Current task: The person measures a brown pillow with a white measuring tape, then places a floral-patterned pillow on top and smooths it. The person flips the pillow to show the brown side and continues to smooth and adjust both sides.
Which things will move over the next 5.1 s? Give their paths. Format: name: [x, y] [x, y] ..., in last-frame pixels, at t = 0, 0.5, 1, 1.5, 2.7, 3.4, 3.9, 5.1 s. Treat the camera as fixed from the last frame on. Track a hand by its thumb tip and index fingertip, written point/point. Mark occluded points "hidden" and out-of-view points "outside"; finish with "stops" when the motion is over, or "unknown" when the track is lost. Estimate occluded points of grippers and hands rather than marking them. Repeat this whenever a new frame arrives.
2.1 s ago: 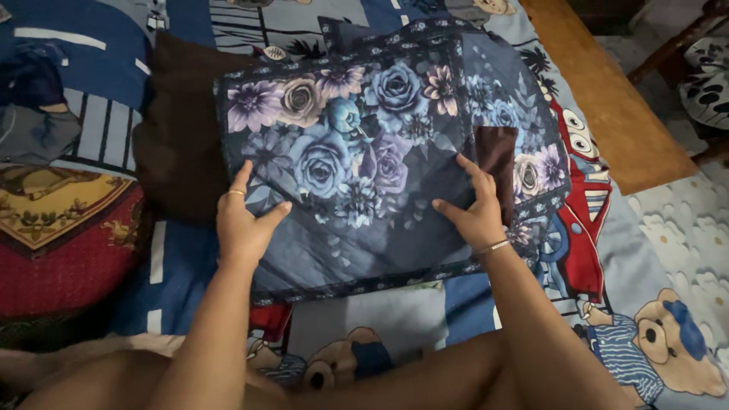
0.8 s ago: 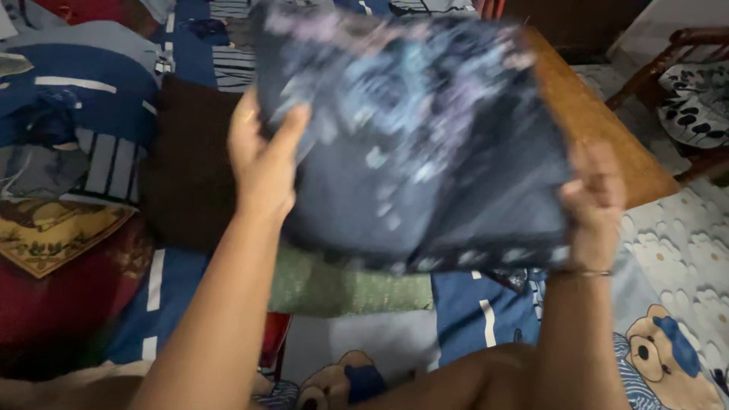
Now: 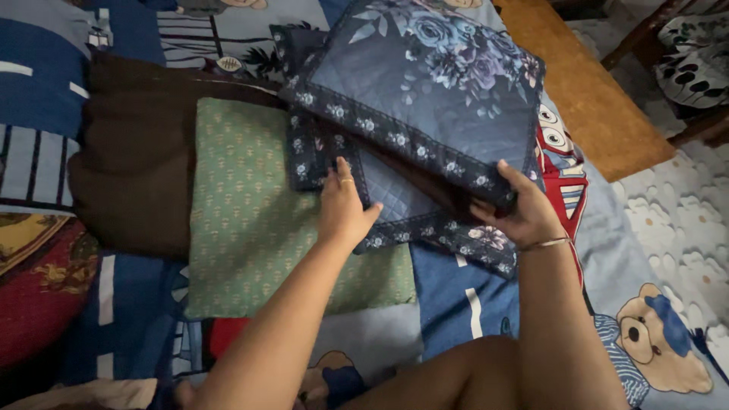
navy floral pillow: [424, 89] [451, 88] [450, 93] [450, 88] [436, 88] stops
navy floral pillowcase with brown back: [393, 194] [400, 199] [399, 208] [389, 205] [250, 193] [194, 212] [217, 209] [128, 223]
left hand: [383, 202]/[335, 155] [374, 184]/[355, 185] [391, 190]/[374, 197] [375, 199]/[353, 210] [173, 189]/[175, 190] [84, 203]/[93, 187] [140, 204]/[155, 178] [275, 288]/[313, 282]
right hand: [503, 167]/[496, 171] [544, 156]/[583, 157] [423, 193]/[423, 139] [440, 178]/[430, 142] [443, 192]/[434, 150] [358, 222]/[373, 182] [377, 209]/[388, 181] [277, 209]/[323, 117]

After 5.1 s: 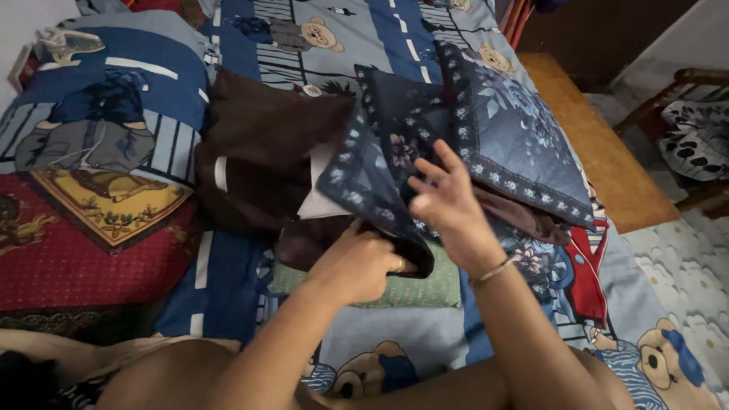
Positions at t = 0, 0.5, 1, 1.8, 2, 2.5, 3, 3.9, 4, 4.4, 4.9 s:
navy floral pillowcase with brown back: [342, 194] [343, 193] [381, 220] [353, 213] [346, 220] [354, 210] [374, 224] [339, 222] [333, 222] [309, 212] [307, 219]
left hand: [379, 273]/[407, 274] [388, 299]/[401, 274] [347, 263]/[322, 242] [332, 248]/[305, 222] [352, 273]/[325, 242] [367, 263]/[340, 231] [280, 181]/[354, 196] [287, 209]/[312, 200] [270, 207]/[296, 197] [241, 193]/[271, 177] [226, 188]/[263, 169]
right hand: [418, 204]/[440, 146] [445, 187]/[446, 172] [495, 206]/[503, 198] [470, 233]/[483, 212] [447, 242]/[458, 221] [453, 211]/[450, 202] [440, 183]/[434, 165] [364, 259]/[376, 202] [367, 249]/[395, 200] [428, 194]/[460, 160] [407, 199]/[404, 199]

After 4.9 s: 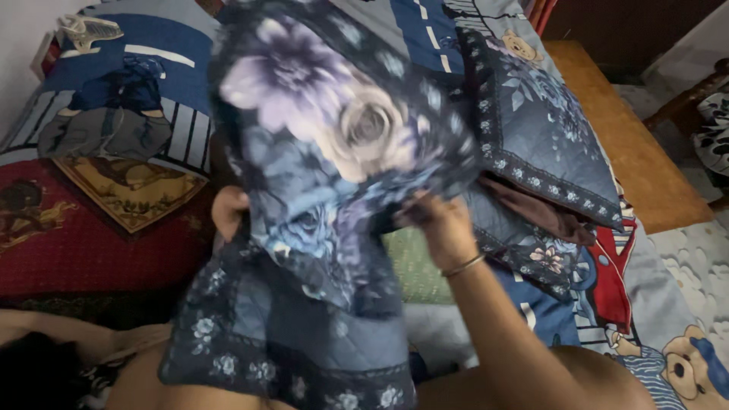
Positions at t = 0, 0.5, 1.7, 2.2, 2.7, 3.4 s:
navy floral pillow: [540, 125] [540, 125] [540, 125] [540, 125] [561, 116] [550, 128]
navy floral pillowcase with brown back: [325, 211] [384, 219] [374, 230] [379, 230] stops
folded floral pillowcase with maroon back: [538, 213] [538, 213] [538, 213] [538, 213] [561, 163] [552, 197]
left hand: [246, 178]/[283, 159] [299, 208]/[286, 198] [363, 272]/[364, 223] [364, 274]/[363, 222] [365, 274]/[365, 224] [358, 273]/[358, 219]
right hand: [426, 193]/[423, 192] [495, 167]/[507, 156] [421, 250]/[422, 214] [520, 203]/[502, 214] [576, 151]/[572, 164] [467, 227]/[487, 217]

